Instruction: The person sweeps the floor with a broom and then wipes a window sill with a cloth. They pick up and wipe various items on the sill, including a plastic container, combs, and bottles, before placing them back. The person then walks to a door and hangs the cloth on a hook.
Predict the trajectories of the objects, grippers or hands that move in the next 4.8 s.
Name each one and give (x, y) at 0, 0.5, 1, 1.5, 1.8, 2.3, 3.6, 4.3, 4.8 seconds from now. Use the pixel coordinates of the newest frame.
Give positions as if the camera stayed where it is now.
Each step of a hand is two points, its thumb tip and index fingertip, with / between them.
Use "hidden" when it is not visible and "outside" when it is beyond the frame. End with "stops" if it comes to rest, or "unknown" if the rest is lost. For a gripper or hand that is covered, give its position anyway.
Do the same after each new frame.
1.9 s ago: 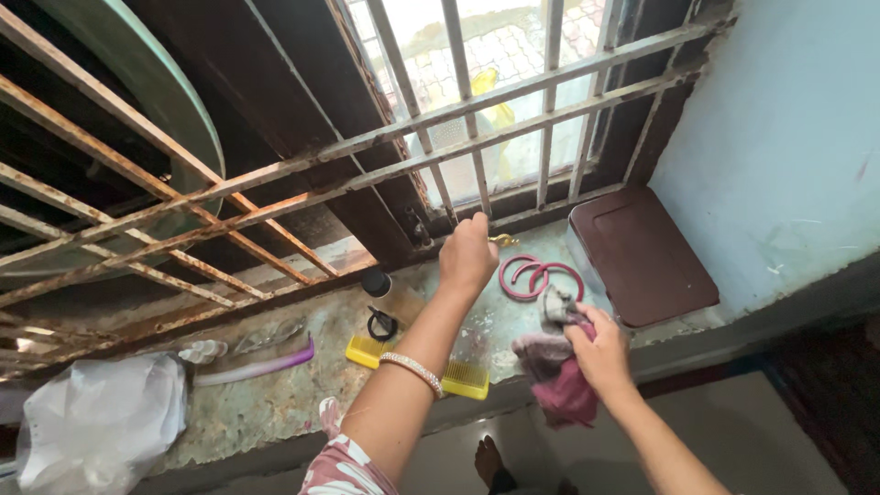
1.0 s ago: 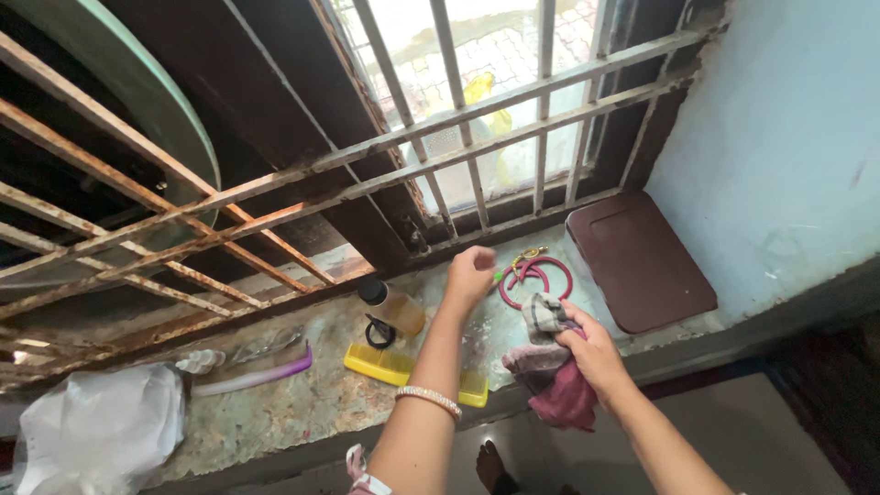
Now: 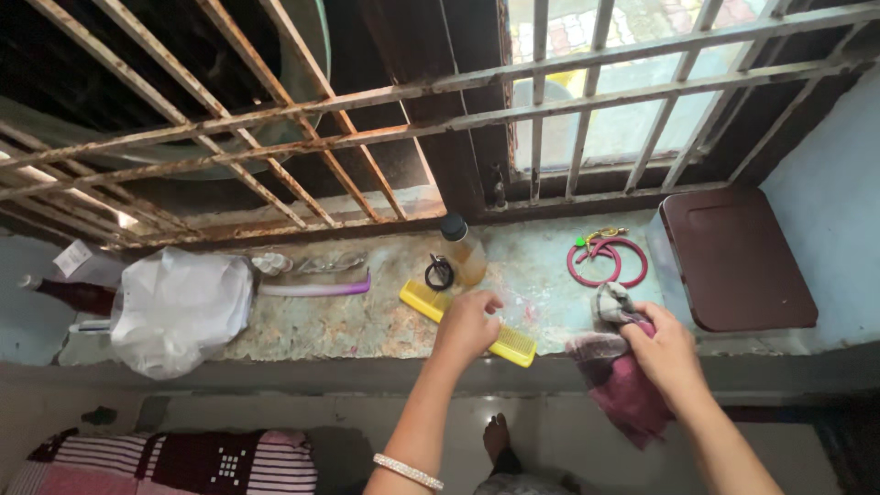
maroon checked cloth: (617, 371) (511, 373) (550, 321) (555, 325) (557, 333) (539, 328) (512, 364) (506, 295) (566, 352)
yellow comb: (467, 323) (436, 326) (434, 310) (466, 314) (479, 321) (443, 315) (473, 326) (571, 275) (555, 290)
left hand: (499, 320)/(503, 304) (442, 343)/(444, 314) (448, 327)/(453, 313) (458, 302)/(463, 291) (453, 285)/(453, 270) (392, 340)/(393, 340) (455, 312)/(458, 309) (535, 335)/(535, 333) (511, 339)/(532, 347)
right hand: (626, 326)/(628, 307) (510, 329)/(517, 306) (566, 289)/(584, 262) (588, 292)/(604, 267) (557, 313)/(569, 273) (552, 308)/(553, 282) (523, 341)/(524, 318) (561, 314)/(547, 295) (631, 258)/(607, 254)

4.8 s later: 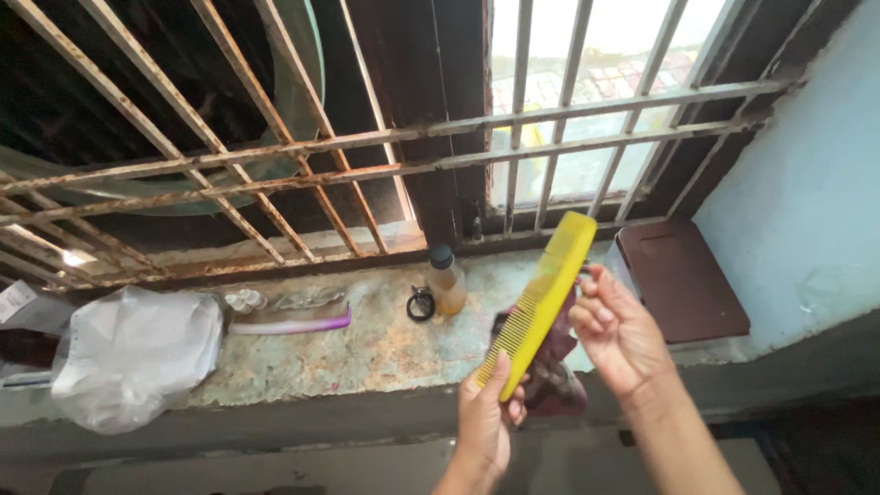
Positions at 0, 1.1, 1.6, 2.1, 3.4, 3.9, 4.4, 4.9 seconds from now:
maroon checked cloth: (553, 360) (549, 330) (615, 266) (573, 324) (563, 376) (586, 427) (574, 386) (449, 395)
yellow comb: (538, 305) (525, 289) (547, 328) (603, 368) (492, 222) (680, 276) (671, 269) (671, 269)
left hand: (500, 354)/(519, 361) (521, 339)/(533, 355) (507, 387)/(518, 401) (533, 409)/(552, 407) (461, 182)/(458, 188) (654, 236)/(651, 242) (573, 276)/(573, 267) (314, 326)/(316, 309)
right hand: (603, 272)/(581, 270) (560, 315)/(557, 313) (656, 239)/(666, 225) (656, 293)/(621, 274) (575, 364)/(578, 341) (588, 389)/(587, 368) (590, 350)/(586, 334) (436, 368)/(438, 359)

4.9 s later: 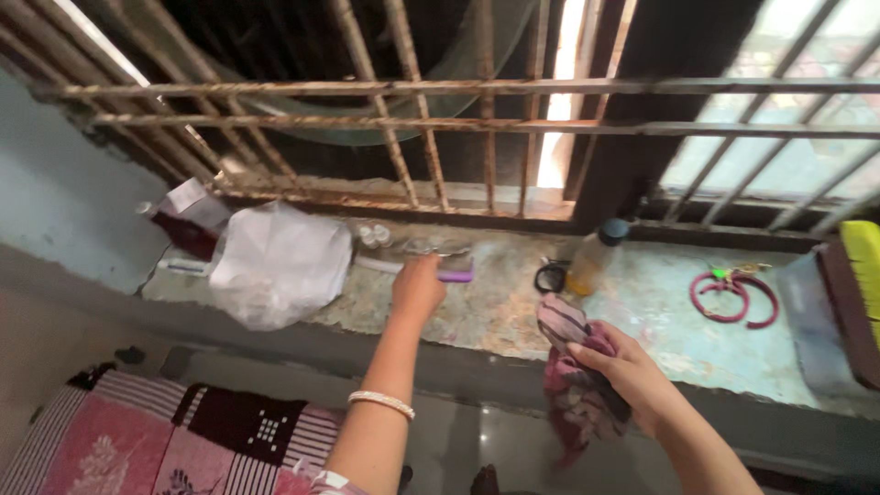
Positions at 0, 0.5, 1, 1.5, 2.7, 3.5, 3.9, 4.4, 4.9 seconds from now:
maroon checked cloth: (580, 378) (521, 361) (541, 359) (549, 325) (745, 314) (738, 377) (832, 449) outside outside
purple and white comb: (413, 269) (413, 270) (456, 273) (470, 264) (728, 343) (770, 261) (874, 326) outside outside
left hand: (433, 276)/(437, 260) (420, 269)/(424, 261) (439, 288)/(457, 269) (462, 296)/(463, 287) (691, 302)/(681, 344) (654, 166)/(659, 185) (715, 220)/(716, 240) (787, 212)/(787, 229) (808, 236)/(807, 240)
right hand: (573, 348)/(570, 339) (514, 329)/(511, 319) (545, 323)/(543, 313) (573, 302)/(572, 286) (769, 316)/(731, 273) (732, 379)/(725, 352) (878, 392)/(799, 369) outside outside

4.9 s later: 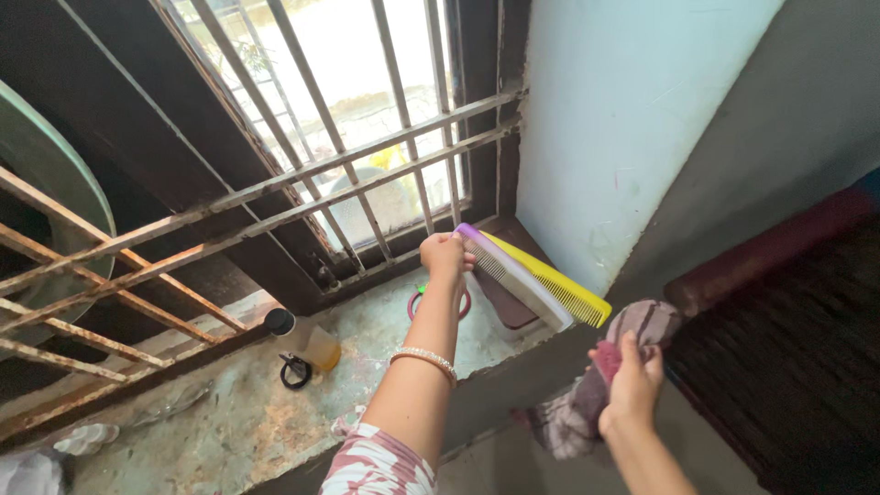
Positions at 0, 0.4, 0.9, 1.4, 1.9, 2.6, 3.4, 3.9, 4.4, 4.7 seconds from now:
maroon checked cloth: (598, 382) (558, 368) (541, 366) (473, 368) (310, 480) (397, 389) (366, 404) (398, 349) (390, 372) (429, 340)
purple and white comb: (516, 276) (498, 285) stops
clear oil bottle with dark cap: (304, 341) (304, 341) (304, 341) (304, 341) (304, 341) (305, 336) (220, 344) (221, 341) (312, 302) (350, 293)
left hand: (456, 233)/(458, 235) (462, 239)/(456, 222) (480, 314)/(483, 318) (431, 318)/(428, 304) (193, 417)/(185, 415) (322, 359)/(272, 327) (259, 349)/(218, 331) (257, 343)/(220, 323) (340, 308)/(302, 291) (374, 297)/(340, 284)
right hand: (631, 329)/(626, 333) (576, 322)/(563, 328) (559, 338)/(554, 335) (479, 328)/(475, 318) (284, 427)/(290, 424) (388, 389)/(427, 347) (303, 374)/(293, 354) (418, 319)/(415, 283) (398, 336)/(379, 305) (451, 320)/(452, 286)

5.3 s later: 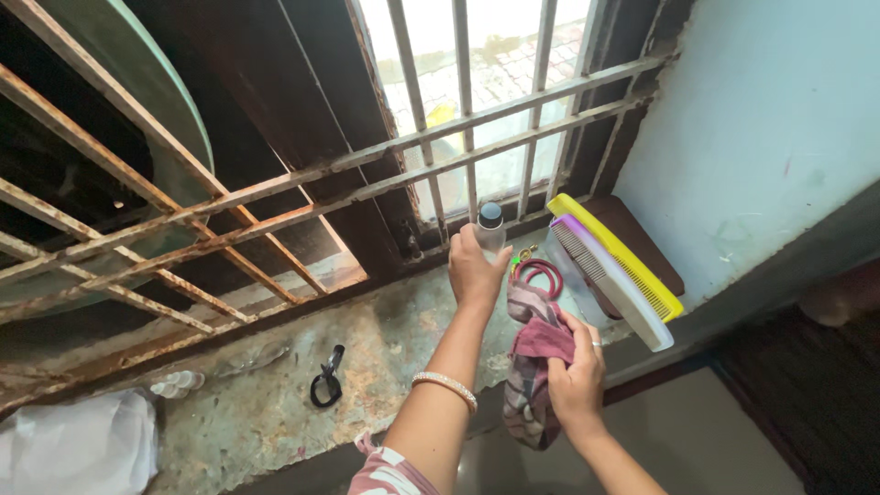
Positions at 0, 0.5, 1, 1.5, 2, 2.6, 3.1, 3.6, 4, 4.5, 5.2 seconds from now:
maroon checked cloth: (535, 357) (494, 351) (431, 334) (379, 347) (409, 345) (408, 372) (386, 351) (372, 338) (400, 354) (360, 367) (327, 365)
black wristwatch: (326, 385) (326, 385) (308, 389) (293, 392) (263, 404) (298, 370) (488, 324) (498, 309) stops
thin item in clear wrapper: (252, 363) (252, 363) (252, 363) (252, 363) (252, 363) (252, 363) (252, 363) (252, 363) (252, 363) (257, 364) (298, 338)
left hand: (510, 251)/(477, 232) (473, 287)/(431, 256) (342, 343)/(327, 330) (340, 387)/(311, 355) (295, 381)/(288, 376) (317, 349)/(310, 344) (483, 314)/(478, 310) (422, 307)/(408, 300) (308, 371)/(293, 369) (235, 376)/(230, 359) (272, 345)/(279, 330)
right hand: (557, 352)/(562, 311) (514, 340)/(511, 297) (440, 347)/(433, 305) (384, 359)/(374, 330) (409, 341)/(408, 310) (414, 365)/(403, 342) (406, 379)/(390, 354) (406, 369)/(406, 349) (401, 347)/(396, 317) (373, 330)/(374, 307) (319, 380)/(309, 351)

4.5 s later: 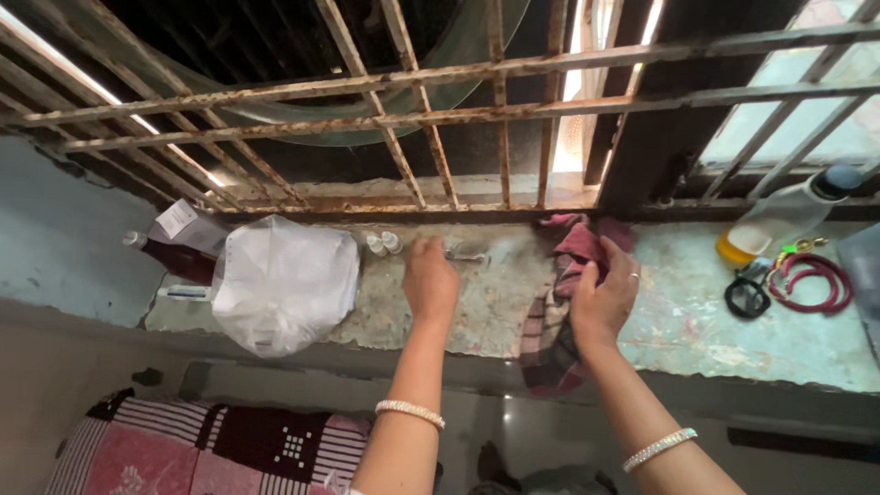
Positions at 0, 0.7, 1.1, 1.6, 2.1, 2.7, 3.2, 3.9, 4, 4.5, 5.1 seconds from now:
maroon checked cloth: (564, 296) (536, 281) (521, 254) (522, 250) (550, 284) (529, 277) (497, 247) (514, 250) (510, 251) (525, 268) (416, 261)
thin item in clear wrapper: (461, 254) (534, 244) (645, 280) (670, 273) (670, 273) (670, 273) (670, 273) (670, 273) (670, 273) (670, 273) hidden
pair of small white bottles: (382, 243) (382, 243) (382, 243) (382, 243) (382, 243) (391, 244) (568, 255) (643, 264) (643, 264) (643, 264) hidden
left hand: (440, 257)/(439, 240) (505, 241)/(518, 229) (641, 267)/(649, 263) (635, 259)/(656, 250) (383, 261)/(365, 249) (404, 252)/(392, 237) (571, 271)/(574, 248) (616, 277)/(650, 233) (618, 264)/(631, 218) (388, 268)/(376, 251) (307, 294)/(228, 302)
right hand: (592, 264)/(604, 241) (521, 292)/(522, 260) (499, 306)/(512, 268) (497, 315)/(516, 271) (570, 281)/(571, 254) (540, 272)/(538, 248) (484, 289)/(492, 256) (493, 294)/(499, 267) (492, 295)/(499, 265) (517, 272)/(537, 243) (416, 278)/(408, 247)

